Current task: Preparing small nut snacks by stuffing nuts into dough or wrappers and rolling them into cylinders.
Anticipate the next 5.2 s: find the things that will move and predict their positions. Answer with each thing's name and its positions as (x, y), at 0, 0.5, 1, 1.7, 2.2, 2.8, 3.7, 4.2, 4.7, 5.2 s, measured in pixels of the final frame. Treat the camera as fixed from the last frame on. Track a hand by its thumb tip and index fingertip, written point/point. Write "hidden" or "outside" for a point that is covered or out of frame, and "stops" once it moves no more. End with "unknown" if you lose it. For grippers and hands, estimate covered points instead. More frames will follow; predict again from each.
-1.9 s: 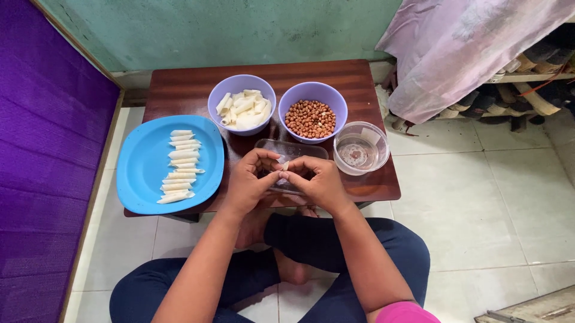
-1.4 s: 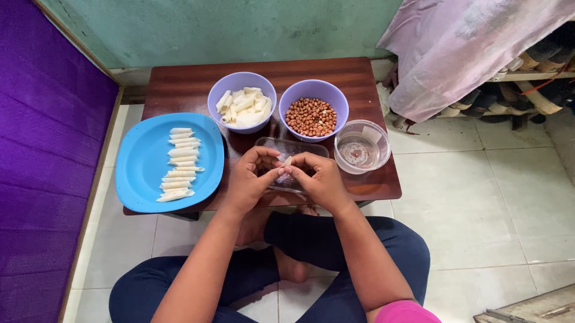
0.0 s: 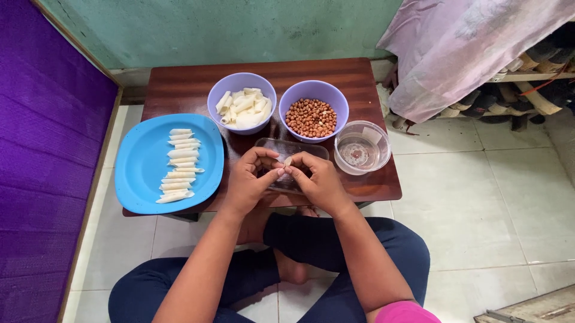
small white rolled dough wrapper: (287, 163) (282, 165) (281, 168) (284, 171) (284, 173) (286, 169) (286, 169) (285, 178) (286, 180) (284, 173)
left hand: (283, 173)/(278, 156) (283, 172)/(277, 155) (281, 175)/(276, 158) (284, 183)/(279, 163) (282, 176)/(279, 164) (282, 175)/(276, 164) (278, 177)/(275, 164) (279, 182)/(273, 170) stops
right hand: (288, 169)/(287, 169) (284, 170)/(289, 170) (284, 176)/(288, 174) (281, 178)/(286, 175) (280, 180)/(284, 177) (281, 178)/(278, 175) (284, 176)/(286, 174) (281, 186)/(287, 182) (280, 188)/(288, 183) (274, 185)/(284, 167)

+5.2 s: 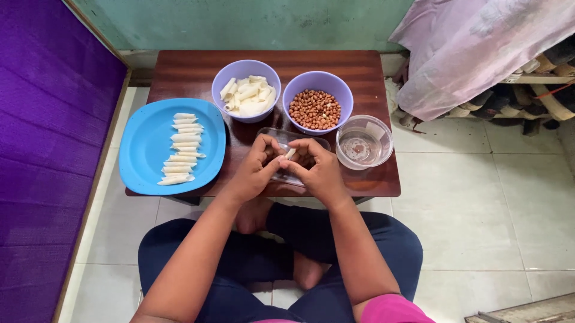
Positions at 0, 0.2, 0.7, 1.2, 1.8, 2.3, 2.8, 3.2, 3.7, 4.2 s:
left hand: (283, 158)/(280, 150) (284, 158)/(283, 151) (286, 162)/(286, 156) (282, 157)/(284, 151) (280, 158)/(281, 154) (283, 163)/(284, 158) (286, 166)/(286, 158) (287, 166)/(286, 158) (287, 169)/(286, 161) (286, 169)/(285, 155)
right hand: (278, 165)/(289, 149) (284, 161)/(288, 157) (286, 162)/(289, 158) (293, 160)/(297, 151) (282, 166)/(285, 147) (290, 168)/(291, 159) (290, 168)/(296, 161) (294, 166)/(299, 167) (289, 166)/(292, 156) (292, 166)/(292, 166)

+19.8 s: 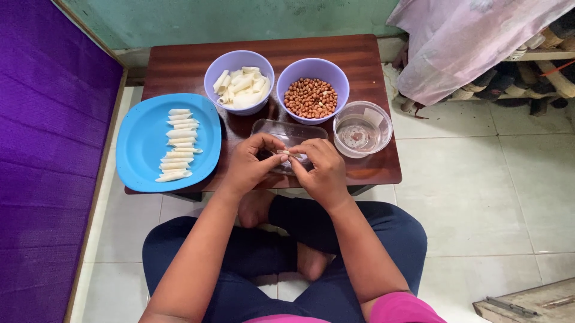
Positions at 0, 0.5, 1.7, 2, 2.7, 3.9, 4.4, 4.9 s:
small white rolled dough wrapper: (285, 153) (285, 152) (285, 156) (286, 152) (290, 158) (286, 158) (290, 156) (296, 160)
left hand: (287, 160)/(283, 148) (291, 161)/(291, 150) (290, 160)/(289, 154) (292, 156)/(292, 151) (289, 160)/(291, 156) (290, 162)/(292, 157) (291, 159)/(292, 153) (291, 166)/(294, 159)
right hand: (290, 156)/(290, 151) (291, 155)/(291, 153) (293, 154)/(292, 155) (292, 156)/(291, 155) (288, 158)/(290, 155) (286, 160)/(290, 157) (295, 156)/(296, 156) (306, 154)/(308, 154)

